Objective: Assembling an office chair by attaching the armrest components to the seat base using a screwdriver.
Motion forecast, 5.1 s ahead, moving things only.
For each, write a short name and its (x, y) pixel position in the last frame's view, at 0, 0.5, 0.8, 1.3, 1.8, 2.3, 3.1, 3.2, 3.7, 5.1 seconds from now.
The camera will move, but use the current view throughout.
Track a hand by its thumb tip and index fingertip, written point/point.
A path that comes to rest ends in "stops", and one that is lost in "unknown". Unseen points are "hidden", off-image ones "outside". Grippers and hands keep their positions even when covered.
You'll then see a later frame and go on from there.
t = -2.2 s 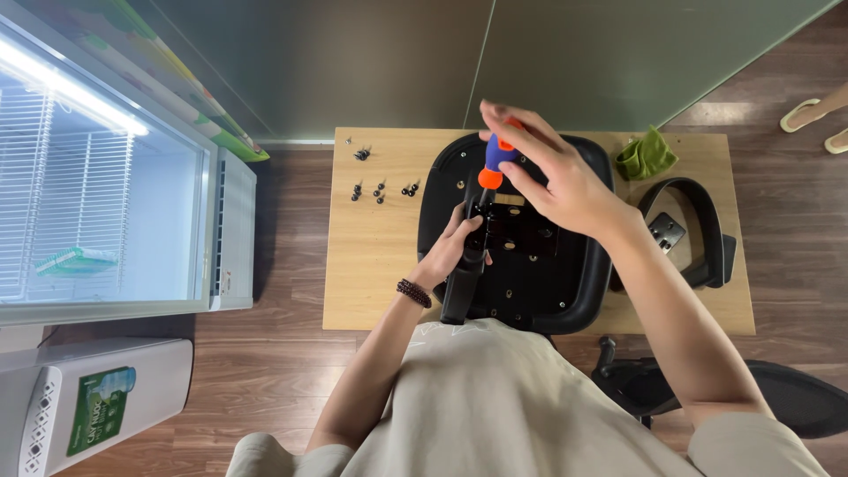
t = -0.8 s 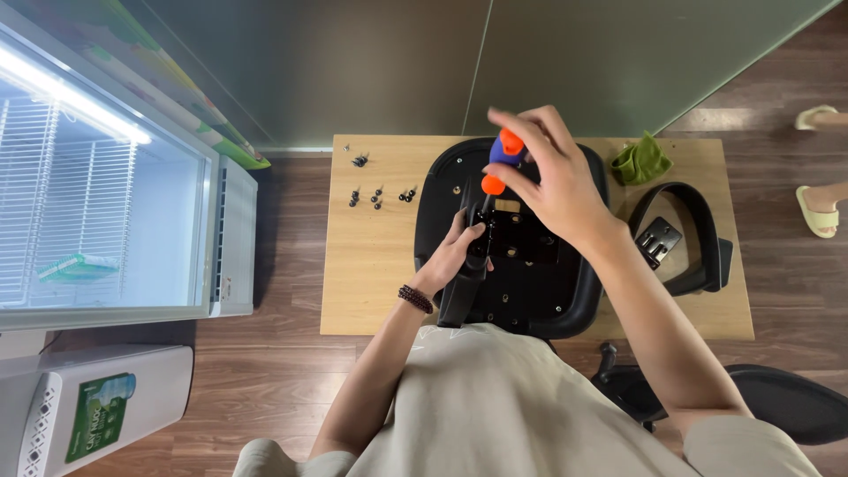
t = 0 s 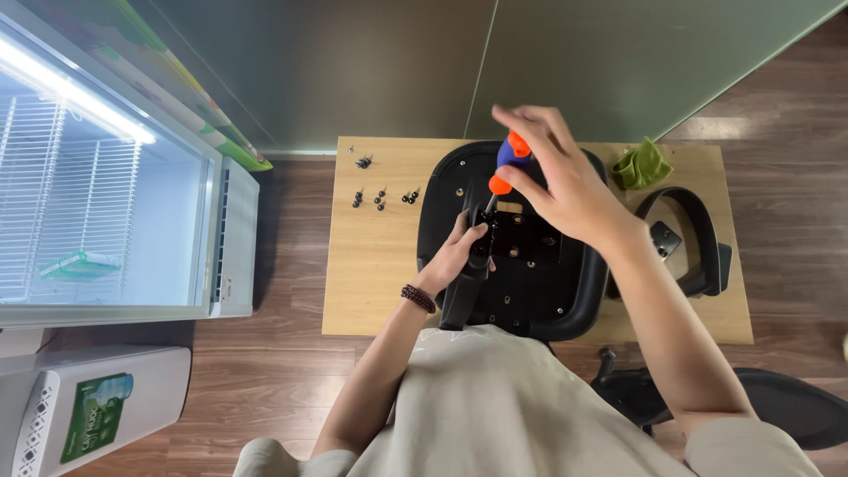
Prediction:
orange and blue screwdriver: (504, 176) (507, 179) (500, 182) (501, 182) (504, 184) (504, 188) (507, 189) (514, 188) (512, 192) (507, 195)
right hand: (502, 173)/(496, 120) (507, 169)/(496, 112) (492, 179)/(487, 130) (491, 183)/(490, 138) (501, 184)/(493, 132) (511, 182)/(506, 142) (500, 182)/(493, 138) (493, 180)/(490, 143) (503, 193)/(492, 155) (512, 203)/(501, 175)

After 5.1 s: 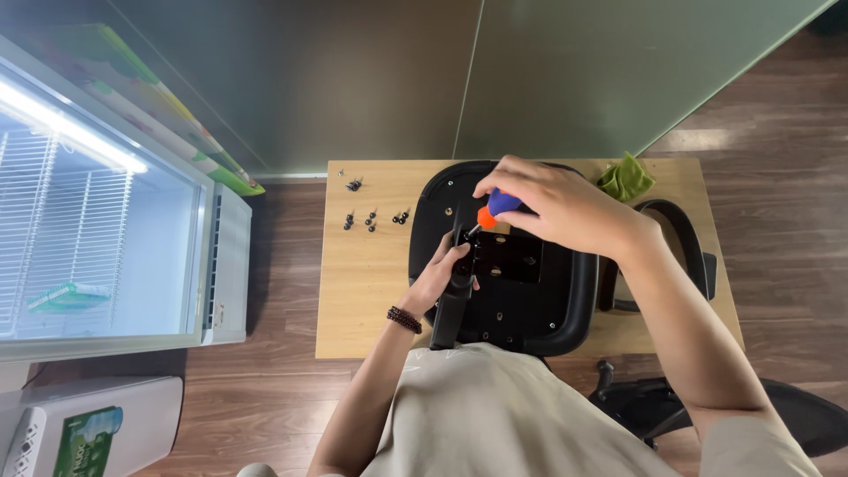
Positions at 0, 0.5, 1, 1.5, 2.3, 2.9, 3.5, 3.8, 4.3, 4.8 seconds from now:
right hand: (497, 221)/(485, 195) (490, 229)/(486, 204) (495, 208)/(492, 184) (487, 218)/(488, 197) (494, 210)/(480, 189) (488, 202)/(482, 163) (496, 201)/(498, 142) (485, 204)/(483, 162) (495, 203)/(494, 152) (496, 202)/(495, 148)

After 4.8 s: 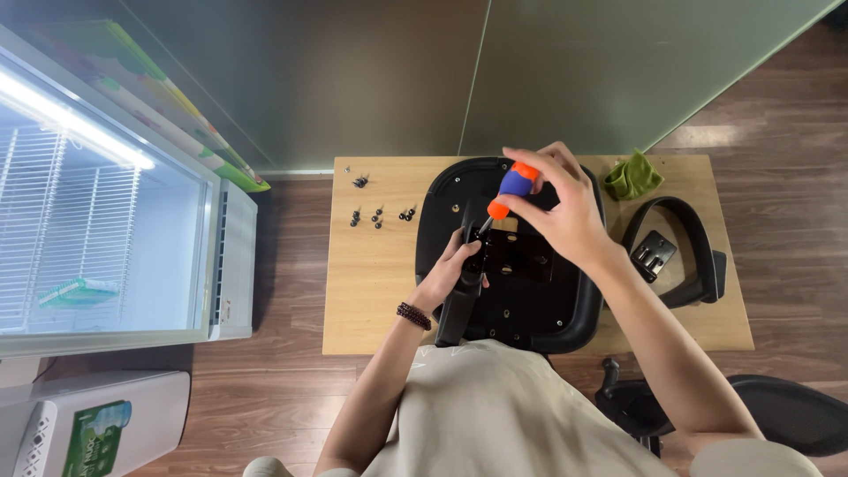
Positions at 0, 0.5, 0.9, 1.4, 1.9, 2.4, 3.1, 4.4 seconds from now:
right hand: (503, 200)/(502, 146) (501, 197)/(502, 148) (492, 205)/(495, 146) (493, 206)/(489, 150) (491, 207)/(487, 163) (491, 207)/(494, 164) (497, 201)/(488, 168) (510, 199)/(501, 162)

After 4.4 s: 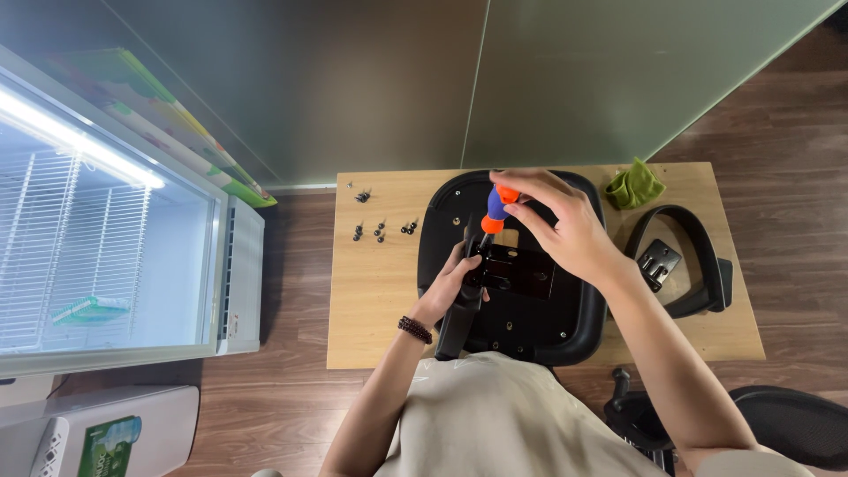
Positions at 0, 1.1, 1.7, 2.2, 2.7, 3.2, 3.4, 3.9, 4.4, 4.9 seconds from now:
orange and blue screwdriver: (494, 217) (496, 216) (509, 213) (501, 217) (500, 219) (499, 221) (500, 216) (525, 233) (496, 264) (500, 265)
black chair armrest: (466, 291) (464, 288) (464, 290) (463, 291) (464, 292) (464, 290) (465, 290) (464, 285) (456, 285) (449, 274)
left hand: (476, 257)/(479, 239) (474, 254)/(476, 237) (473, 255)/(477, 237) (474, 255)/(477, 239) (473, 255)/(476, 238) (474, 255)/(476, 237) (474, 254)/(476, 237) (465, 246)/(473, 235) (455, 245)/(473, 235) (425, 233)/(444, 230)
right hand: (507, 210)/(497, 174) (499, 211)/(501, 179) (515, 204)/(522, 170) (505, 210)/(510, 177) (488, 209)/(508, 179) (479, 207)/(508, 184) (493, 214)/(505, 189) (507, 221)/(523, 198) (458, 293)/(467, 253) (466, 290)/(469, 234)

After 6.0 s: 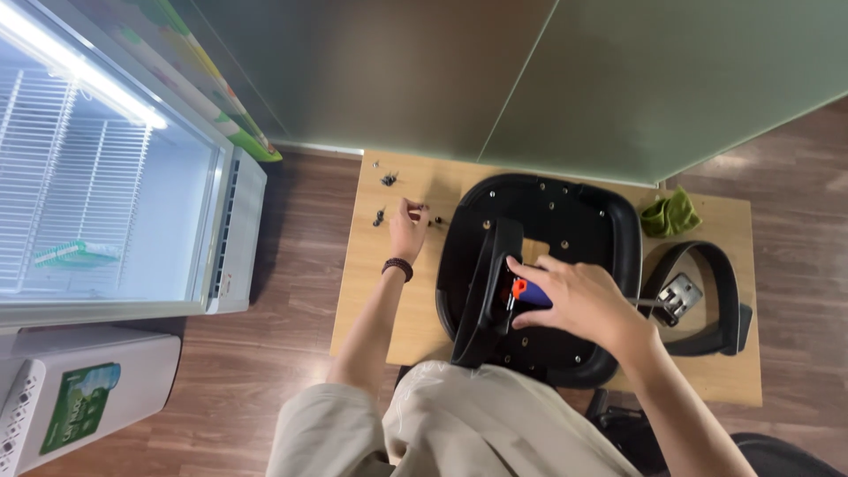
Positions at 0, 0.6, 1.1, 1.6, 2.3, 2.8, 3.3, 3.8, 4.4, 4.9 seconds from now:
black chair armrest: (489, 291) (495, 305) (492, 313) stops
small black screw: (425, 219) (491, 300) hidden hidden hidden hidden hidden hidden hidden hidden
left hand: (428, 209)/(421, 208) (488, 305)/(484, 300) (502, 318)/(498, 305) (504, 319)/(508, 302) (502, 324)/(505, 311) (507, 322)/(502, 292) (501, 315)/(505, 306) (509, 316)/(499, 305) (500, 321)/(506, 310) (504, 320)/(500, 291)
right hand: (515, 331)/(513, 258) (530, 340)/(505, 266) (527, 340)/(509, 269) stops

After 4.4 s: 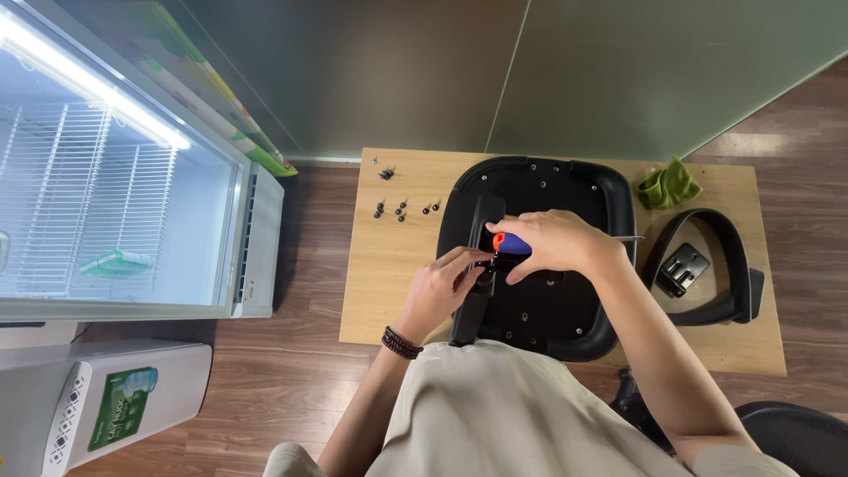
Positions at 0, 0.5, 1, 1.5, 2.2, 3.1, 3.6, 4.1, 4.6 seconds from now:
orange and blue screwdriver: (530, 242) (529, 242) (529, 243) (528, 242) (529, 242) (530, 245) (530, 210) (506, 223) (503, 227)
left hand: (482, 270)/(487, 259) (486, 270)/(482, 244) (482, 269)/(485, 243) (484, 269)/(481, 240) (483, 268)/(483, 238) (480, 246)/(480, 226) stops
right hand: (511, 286)/(494, 225) (509, 284)/(493, 225) (510, 284)/(493, 224) (508, 284)/(493, 225) (508, 284)/(493, 224) (508, 284)/(494, 225) (512, 190)/(503, 169) (505, 205)/(515, 177) (497, 219)/(507, 183)

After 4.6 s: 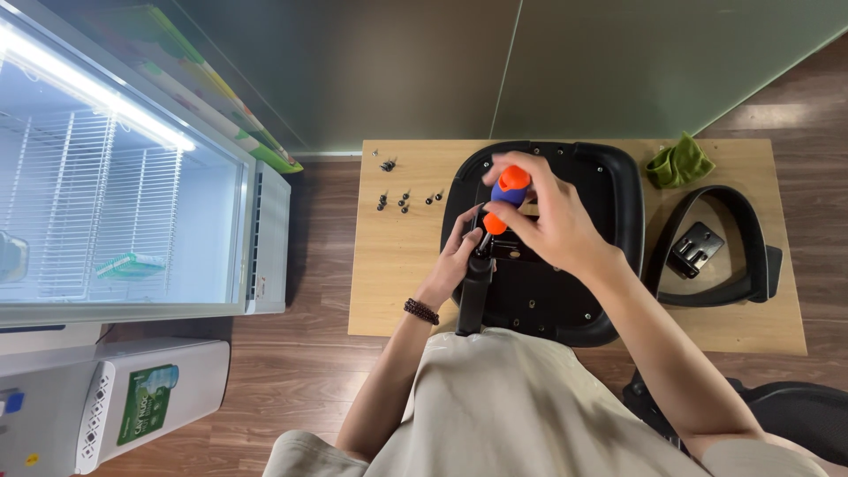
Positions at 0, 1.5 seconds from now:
orange and blue screwdriver: (500, 212) (483, 232)
right hand: (493, 204)/(501, 166) (490, 239)/(464, 212)

